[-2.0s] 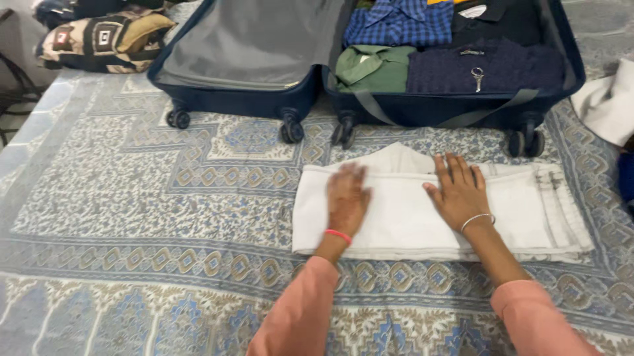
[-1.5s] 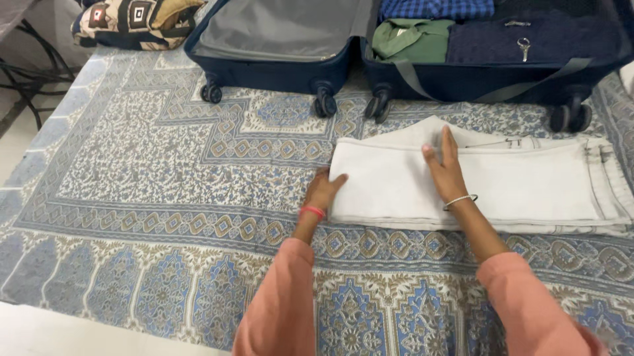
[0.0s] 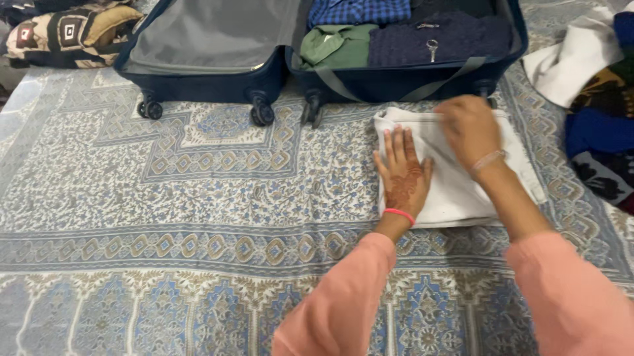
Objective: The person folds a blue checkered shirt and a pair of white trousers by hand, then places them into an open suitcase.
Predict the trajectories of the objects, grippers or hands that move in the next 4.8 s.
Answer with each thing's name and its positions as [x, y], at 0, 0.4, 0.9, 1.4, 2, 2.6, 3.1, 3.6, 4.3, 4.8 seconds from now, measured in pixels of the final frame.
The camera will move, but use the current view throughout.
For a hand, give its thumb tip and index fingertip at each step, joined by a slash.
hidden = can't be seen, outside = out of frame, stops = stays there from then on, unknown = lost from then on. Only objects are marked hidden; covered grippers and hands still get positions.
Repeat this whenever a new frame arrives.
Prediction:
white trousers: [458, 168] [455, 174] [454, 176] [453, 176] [453, 173] [451, 174] [449, 176] [452, 172] [453, 175] [450, 183]
left hand: [430, 159]/[407, 130] [428, 161]/[397, 133] [427, 166]/[402, 136] [431, 167]/[418, 136] [431, 171]/[420, 140] [442, 175]/[421, 138] [442, 179]/[421, 142] [449, 152]/[428, 119] [430, 141]/[408, 121] [425, 146]/[406, 129]
right hand: [444, 123]/[439, 112] [400, 127]/[400, 119] [403, 116]/[413, 112] [413, 115]/[425, 111] [496, 117]/[492, 118] [499, 121]/[519, 124] [500, 134]/[532, 136] [507, 134]/[514, 121] [468, 139]/[471, 124] [470, 164]/[497, 133]

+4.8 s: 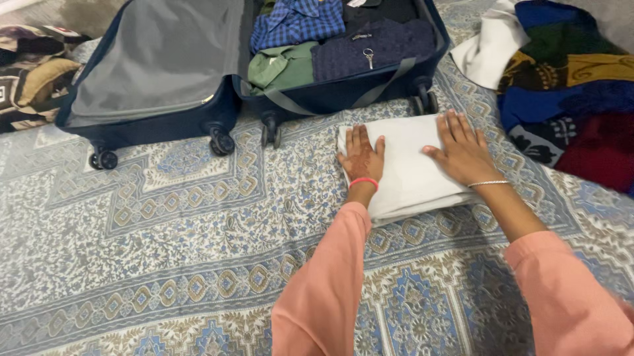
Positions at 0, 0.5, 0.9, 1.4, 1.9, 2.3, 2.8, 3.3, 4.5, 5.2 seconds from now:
white trousers: [409, 166] [409, 166] [409, 166] [414, 168] [400, 148] [356, 76] [311, 29] outside outside outside
left hand: [382, 139]/[362, 126] [382, 136]/[353, 124] [380, 135]/[357, 126] [364, 167]/[344, 167] [353, 148]/[355, 149] [316, 91]/[303, 90] [287, 48]/[273, 40] [271, 25]/[257, 5] [271, 38]/[272, 21] [389, 76]/[388, 46]
right hand: [424, 147]/[441, 115] [431, 149]/[452, 117] [442, 144]/[461, 117] [451, 147]/[472, 158] [443, 142]/[458, 155] [419, 75]/[420, 80] [355, 30]/[357, 26] [314, 0]/outside [317, 1]/outside [388, 64]/[397, 40]

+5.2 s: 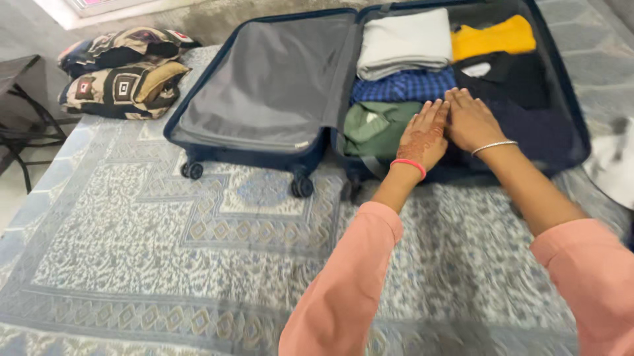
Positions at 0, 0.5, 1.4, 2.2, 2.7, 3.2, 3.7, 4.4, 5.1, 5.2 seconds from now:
left hand: [440, 135]/[443, 101] [540, 204]/[562, 169] outside outside [587, 192]/[574, 174] outside [534, 169]/[526, 172] [584, 166]/[556, 176] outside outside
right hand: [439, 120]/[450, 92] [571, 180]/[600, 147] outside outside outside outside outside outside outside outside

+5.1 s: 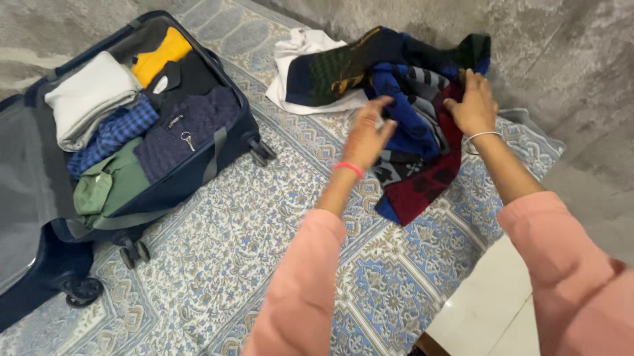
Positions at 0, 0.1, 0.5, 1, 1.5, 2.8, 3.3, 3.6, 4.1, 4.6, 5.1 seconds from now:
multicolored patterned shawl: [411, 109] [413, 109] [411, 113] [392, 134] [404, 119] [410, 134] [406, 128] [409, 123] [398, 124] [405, 128] [406, 133]
left hand: [392, 125]/[388, 102] [421, 137]/[418, 115] [419, 120]/[430, 134] [387, 138]/[389, 137] [296, 137]/[256, 124] [296, 153]/[301, 145] [352, 127]/[349, 103] [336, 75]/[326, 67] [259, 112]/[263, 121] [309, 130]/[286, 101] [334, 168]/[325, 138]
right hand: [447, 100]/[475, 65] [447, 111]/[471, 77] [428, 128]/[428, 129] [422, 122]/[430, 115] [523, 96]/[534, 79] [496, 129]/[490, 123] [425, 118]/[440, 89] [427, 120]/[438, 96] [485, 116]/[493, 109] [423, 138]/[428, 114] [422, 136]/[414, 122]

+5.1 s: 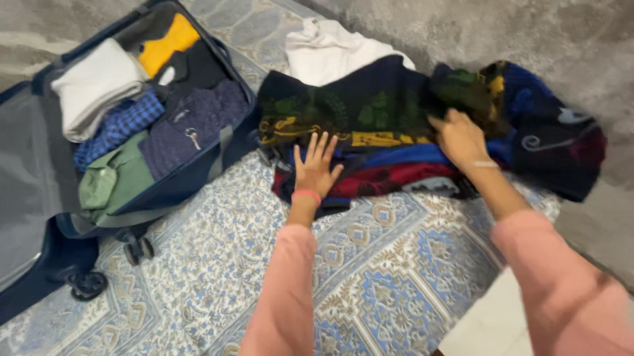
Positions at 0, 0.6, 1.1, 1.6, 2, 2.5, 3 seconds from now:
multicolored patterned shawl: [421, 131] [433, 135] [453, 131] [470, 138] [467, 125] [480, 116] [453, 127]
left hand: [343, 166]/[335, 135] [349, 184]/[346, 167] [310, 156]/[314, 120] [334, 160]/[327, 158] [327, 134]/[342, 138] [346, 56]/[336, 48] [322, 123]/[289, 110]
right hand: [438, 135]/[430, 119] [464, 123]/[458, 107] [515, 100]/[520, 80] [441, 140]/[417, 125] [394, 159]/[390, 146] [428, 140]/[427, 142] [383, 160]/[383, 151]

